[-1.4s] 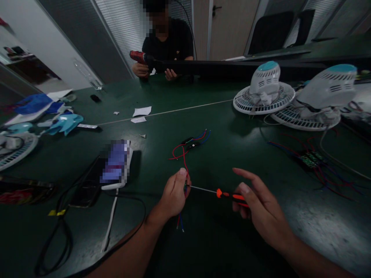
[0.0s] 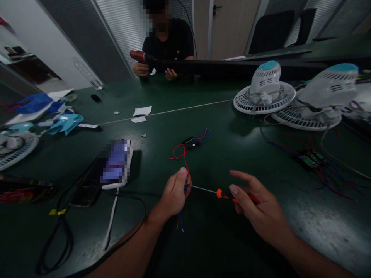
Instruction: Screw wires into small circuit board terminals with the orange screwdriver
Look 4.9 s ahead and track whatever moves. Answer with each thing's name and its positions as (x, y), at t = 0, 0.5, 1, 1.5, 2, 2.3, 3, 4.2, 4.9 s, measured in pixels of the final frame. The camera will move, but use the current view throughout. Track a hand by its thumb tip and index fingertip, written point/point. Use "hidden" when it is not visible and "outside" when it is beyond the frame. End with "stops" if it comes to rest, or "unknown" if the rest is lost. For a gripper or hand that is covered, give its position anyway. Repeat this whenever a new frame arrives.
right hand: (231, 186)/(228, 175) (231, 190)/(233, 171) (235, 186)/(232, 172) (232, 188)/(234, 170) (232, 190)/(236, 170) (235, 184)/(229, 175) (232, 187)/(233, 171) (232, 188)/(234, 170) (231, 187)/(226, 178)

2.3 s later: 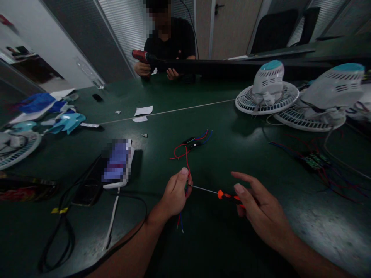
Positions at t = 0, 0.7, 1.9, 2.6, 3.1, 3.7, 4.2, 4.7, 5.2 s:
right hand: (236, 185)/(230, 176) (234, 188)/(234, 172) (233, 190)/(236, 171) (233, 188)/(227, 179) (231, 189)/(235, 171) (235, 189)/(237, 172) (233, 188)/(236, 172) (232, 192)/(237, 171) (237, 185)/(236, 172)

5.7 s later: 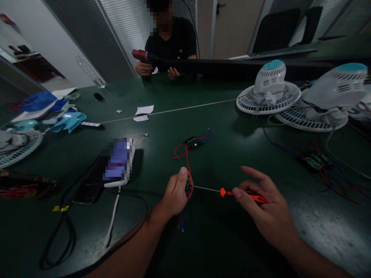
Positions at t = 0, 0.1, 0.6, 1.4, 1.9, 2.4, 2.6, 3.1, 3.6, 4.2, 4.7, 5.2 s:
orange and black screwdriver: (227, 193) (227, 193) (227, 194) (227, 194) (227, 194) (228, 195) (228, 192) (234, 190) (229, 184) (233, 167) (222, 165) (220, 164)
small circuit board with red and blue wires: (188, 185) (188, 185) (188, 185) (188, 186) (187, 185) (189, 187) (188, 189) (193, 182) (192, 171) (199, 152) (199, 149) (199, 148)
left hand: (184, 166)/(193, 187) (184, 166)/(193, 188) (184, 166)/(193, 186) (184, 167)/(193, 186) (185, 166)/(193, 186) (186, 166)/(193, 187) (191, 171)/(194, 190) (194, 164)/(197, 186) (196, 154)/(196, 172) (205, 160)/(200, 159) (198, 154)/(197, 151) (198, 153)/(198, 151)
right hand: (235, 188)/(240, 170) (235, 189)/(241, 169) (239, 183)/(236, 173) (242, 187)/(235, 178) (236, 189)/(237, 175) (234, 189)/(229, 181) (233, 188)/(228, 183) (243, 178)/(232, 179) (237, 185)/(235, 170) (239, 171)/(231, 165) (226, 171)/(220, 162) (223, 174)/(220, 163)

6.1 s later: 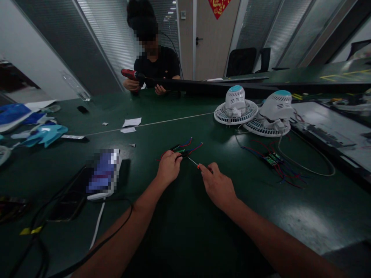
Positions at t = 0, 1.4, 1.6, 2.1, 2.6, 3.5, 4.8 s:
orange and black screwdriver: (200, 168) (199, 170) (208, 167) (205, 177) (205, 180) (205, 184) (203, 181)
small circuit board with red and blue wires: (183, 154) (183, 154) (177, 152) (179, 169) (177, 170) (176, 169) (175, 168)
left hand: (181, 157)/(182, 155) (179, 156)/(182, 153) (173, 156)/(177, 152) (181, 172)/(181, 168) (179, 173)/(180, 166) (178, 174)/(179, 164) (177, 173)/(178, 162)
right hand: (204, 175)/(200, 166) (204, 176)/(199, 168) (213, 173)/(207, 164) (211, 179)/(202, 175) (210, 182)/(203, 179) (211, 175)/(205, 175) (208, 178)/(202, 185)

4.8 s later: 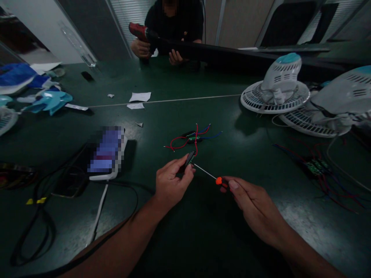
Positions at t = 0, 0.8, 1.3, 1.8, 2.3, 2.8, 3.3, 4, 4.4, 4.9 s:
left hand: (190, 168)/(193, 155) (191, 167)/(192, 156) (191, 167)/(192, 156) (192, 169)/(194, 157) (193, 169)/(194, 157) (193, 169)/(195, 157) (193, 169)/(196, 159) (194, 168)/(196, 159) (193, 167)/(195, 158) (195, 162)/(195, 155)
right hand: (230, 181)/(218, 186) (225, 188)/(218, 188) (223, 190)/(217, 190) (226, 188)/(218, 194) (221, 195)/(219, 193) (224, 191)/(222, 202) (224, 190)/(220, 194) (223, 190)/(217, 186) (223, 188)/(217, 185) (223, 188)/(221, 182)

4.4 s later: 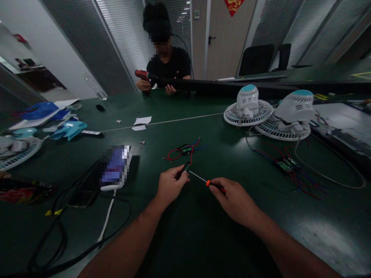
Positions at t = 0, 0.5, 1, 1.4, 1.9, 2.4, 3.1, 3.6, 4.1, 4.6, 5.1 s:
orange and black screwdriver: (210, 185) (210, 183) (213, 182) (212, 175) (210, 173) (214, 172) (209, 177) (207, 176) (209, 171) (226, 169) (227, 169)
small circuit board with red and blue wires: (183, 169) (184, 167) (186, 162) (186, 163) (187, 162) (187, 163) (186, 162) (188, 163) (187, 163) (189, 162) (190, 161)
left hand: (186, 172)/(188, 165) (187, 168)/(188, 163) (187, 164)/(188, 161) stops
right hand: (210, 186)/(207, 186) (211, 187)/(209, 183) (215, 186)/(212, 184) (212, 178)/(210, 176) (209, 180)/(209, 174) (212, 176)/(212, 172) (210, 180)/(208, 179) (208, 178)/(206, 179) (205, 177)/(206, 170) (226, 171)/(224, 169) (227, 171)/(224, 169)

